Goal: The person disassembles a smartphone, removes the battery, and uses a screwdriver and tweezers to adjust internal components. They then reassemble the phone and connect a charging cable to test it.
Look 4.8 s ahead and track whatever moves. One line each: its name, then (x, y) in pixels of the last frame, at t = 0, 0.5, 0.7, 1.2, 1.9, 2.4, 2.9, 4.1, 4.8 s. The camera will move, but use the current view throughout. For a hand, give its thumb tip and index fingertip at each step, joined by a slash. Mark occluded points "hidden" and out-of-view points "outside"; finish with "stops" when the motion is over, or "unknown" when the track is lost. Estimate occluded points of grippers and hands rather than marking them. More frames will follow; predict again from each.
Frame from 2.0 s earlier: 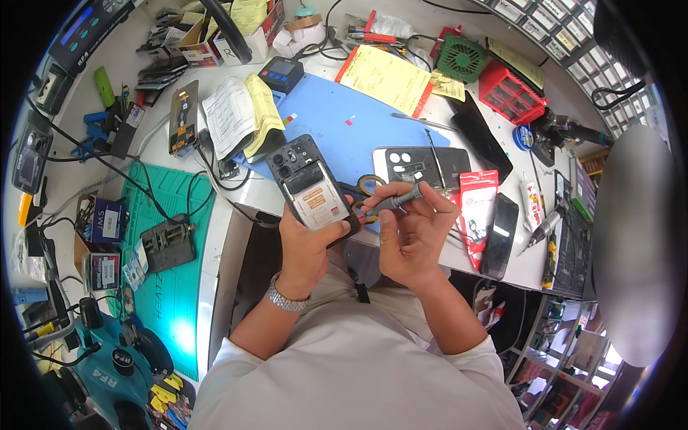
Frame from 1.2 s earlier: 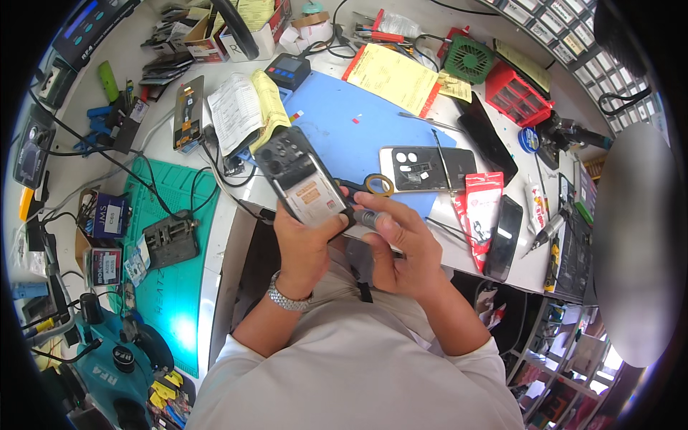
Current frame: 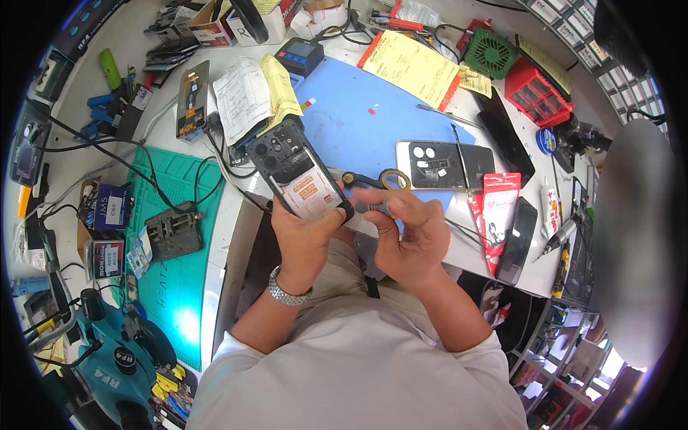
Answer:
black smartphone with exposed battery: (299, 176) (299, 175) (299, 175) (296, 177) (301, 187) (298, 238) (299, 237) (267, 281) (243, 284)
gray precision screwdriver: (373, 207) (372, 201) (373, 207) (370, 198) (343, 246) (370, 275) (363, 266) (324, 233) (384, 253)
white charging cable: (227, 176) (227, 176) (227, 176) (227, 176) (227, 176) (227, 176) (227, 176) (253, 211) (293, 243)
left hand: (339, 208)/(320, 174) (339, 211)/(320, 175) (339, 209)/(320, 175) (335, 208)/(315, 174) (266, 206)/(312, 175) (217, 218)/(305, 187) (228, 217)/(308, 187) (218, 259)/(280, 239) (193, 262)/(238, 243)
right hand: (372, 210)/(389, 200) (378, 204)/(386, 195) (379, 209)/(386, 198) (366, 205)/(377, 193) (343, 246)/(344, 223) (348, 284)/(338, 275) (345, 281)/(337, 269) (312, 232)/(303, 247) (390, 238)/(386, 235)

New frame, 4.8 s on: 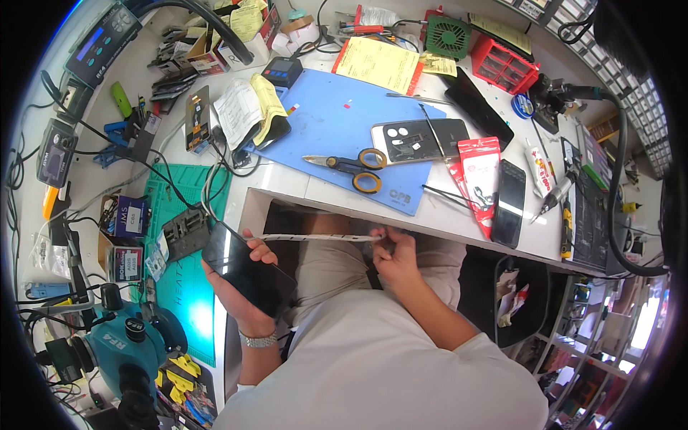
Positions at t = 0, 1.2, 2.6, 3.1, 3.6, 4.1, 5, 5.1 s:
black smartphone with exposed battery: (248, 270) (276, 267) (287, 220) (294, 223) (279, 220) (271, 220) (275, 224) (276, 223)
gray precision screwdriver: (385, 241) hidden (363, 270) (366, 272) (361, 267) (361, 264) (360, 248) (361, 245)
white charging cable: (296, 238) (381, 268) (315, 299) (313, 300) (309, 299) (303, 299) (320, 294) (320, 294)
left hand: (204, 253)/(242, 232) (232, 252)/(272, 236) (239, 204)/(281, 179) (239, 209)/(292, 191) (222, 211)/(269, 187) (226, 208)/(258, 183) (217, 221)/(265, 186) (219, 219)/(273, 190)
right hand: (389, 226)/(385, 224) (547, 286)/(549, 275) (336, 267)/(342, 285) (338, 272)/(345, 284) (339, 275)/(342, 280) (332, 284)/(336, 276) (328, 263)/(338, 263) (329, 262)/(339, 263)

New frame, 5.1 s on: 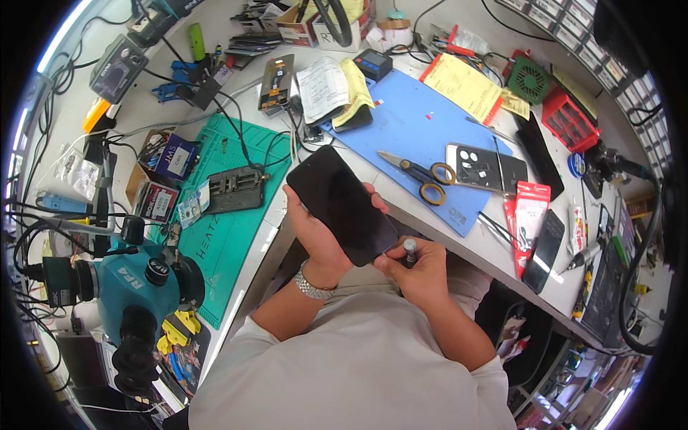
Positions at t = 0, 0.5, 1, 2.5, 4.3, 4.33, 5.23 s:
black smartphone with exposed battery: (342, 205) (316, 195) (361, 232) (356, 213) (351, 163) stops
gray precision screwdriver: (411, 252) (405, 269) (415, 264) (424, 249) (429, 155) (427, 154) (408, 156)
white charging cable: (360, 287) (350, 288) (372, 288) (304, 141) stops
left hand: (284, 184)/(350, 173) (267, 183)/(319, 161) (320, 187)/(361, 198) (331, 203)/(345, 184) (371, 175)/(326, 148) stops
right hand: (375, 259)/(384, 262) (384, 279)/(393, 271) (386, 250)/(401, 248) (413, 234)/(421, 229) (414, 155)/(443, 127) (410, 156)/(437, 126) (405, 163)/(412, 128)

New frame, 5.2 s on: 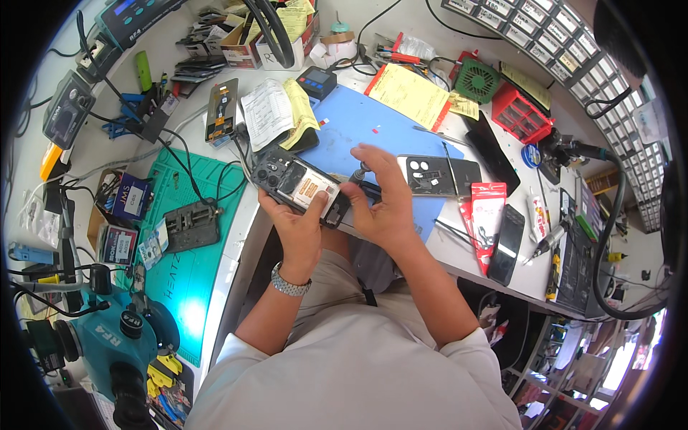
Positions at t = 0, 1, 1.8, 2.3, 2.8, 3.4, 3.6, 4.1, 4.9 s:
black smartphone with exposed battery: (300, 187) (319, 174) (323, 170) (319, 192) (314, 204) (310, 193) (320, 188) (328, 193) (326, 194)
gray precision screwdriver: (358, 175) (387, 167) (458, 163) (406, 195) (401, 202) (392, 208) (386, 212) (372, 267) (378, 265)
left hand: (322, 195)/(276, 172) (345, 186)/(293, 157) (349, 182)/(293, 157) (344, 200)/(297, 174) (342, 211)/(290, 184) (330, 203)/(290, 169) (318, 206)/(295, 151) (346, 214)/(293, 157) (347, 217)/(297, 159)
right hand: (356, 182)/(360, 148) (370, 185)/(392, 137) (429, 168)/(467, 131) (363, 199)/(388, 189) (351, 214)/(386, 205) (350, 222)/(371, 192) (363, 224)/(377, 187) (376, 248)/(362, 205) (372, 234)/(365, 205)

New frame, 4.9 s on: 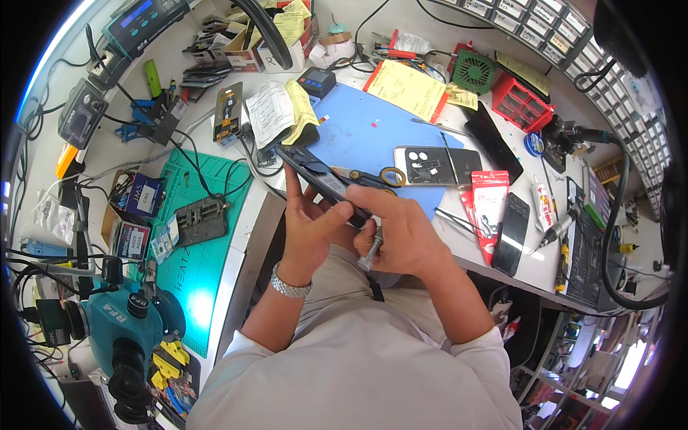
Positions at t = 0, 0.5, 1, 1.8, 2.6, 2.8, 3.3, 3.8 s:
black smartphone with exposed battery: (323, 184) (322, 180) (312, 187) (307, 181) (309, 185) (310, 186) (307, 185) (276, 196)
gray precision screwdriver: (373, 249) (397, 220) (411, 195) (388, 215) (390, 220) (389, 223) (400, 221) (371, 260)
white charging cable: (258, 177) (258, 177) (258, 177) (258, 177) (258, 177) (258, 177) (258, 177) (322, 299)
left hand: (344, 205)/(298, 154) (285, 186)/(319, 163) (267, 197)/(312, 165) (272, 201)/(308, 159) (268, 202)/(307, 162) (268, 203)/(308, 164) (267, 202)/(300, 164) (240, 219)/(265, 174)
right hand: (368, 221)/(356, 190) (370, 203)/(363, 175) (391, 191)/(382, 179) (371, 225)/(376, 203) (369, 226)/(374, 208) (367, 225)/(375, 207) (377, 216)/(381, 204) (364, 261)/(356, 263)

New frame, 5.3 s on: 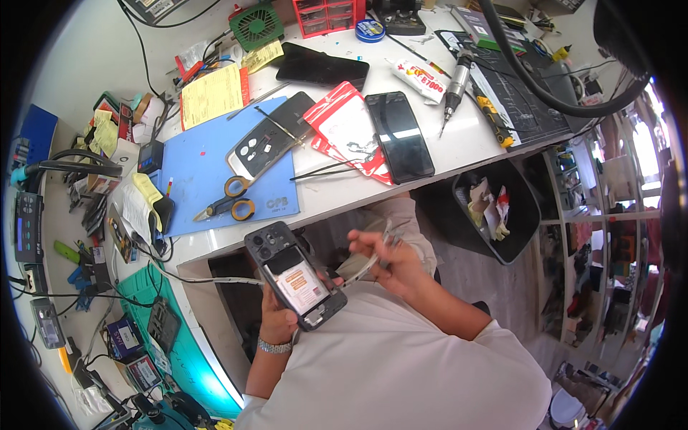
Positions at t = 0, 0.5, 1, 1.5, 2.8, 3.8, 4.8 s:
black smartphone with exposed battery: (296, 276) (261, 303) (320, 274) (267, 294) (211, 277) stops
gray precision screwdriver: (388, 243) (413, 245) (441, 240) (492, 206) (283, 268) (286, 256) (282, 258)
white charging cable: (356, 276) (345, 275) (383, 274) (425, 294) (313, 358) (320, 355) (321, 355)
left hand: (291, 322)/(299, 259) (255, 352)/(278, 279) (323, 311)/(323, 258) (277, 334)/(272, 277) (211, 306)/(208, 255) (225, 302)/(210, 259) (228, 306)/(215, 265)
right hand: (380, 238)/(363, 236) (405, 225)/(393, 227) (446, 220)/(427, 204) (478, 187)/(474, 177) (261, 296)/(269, 288) (269, 288)/(278, 279) (267, 288)/(274, 281)

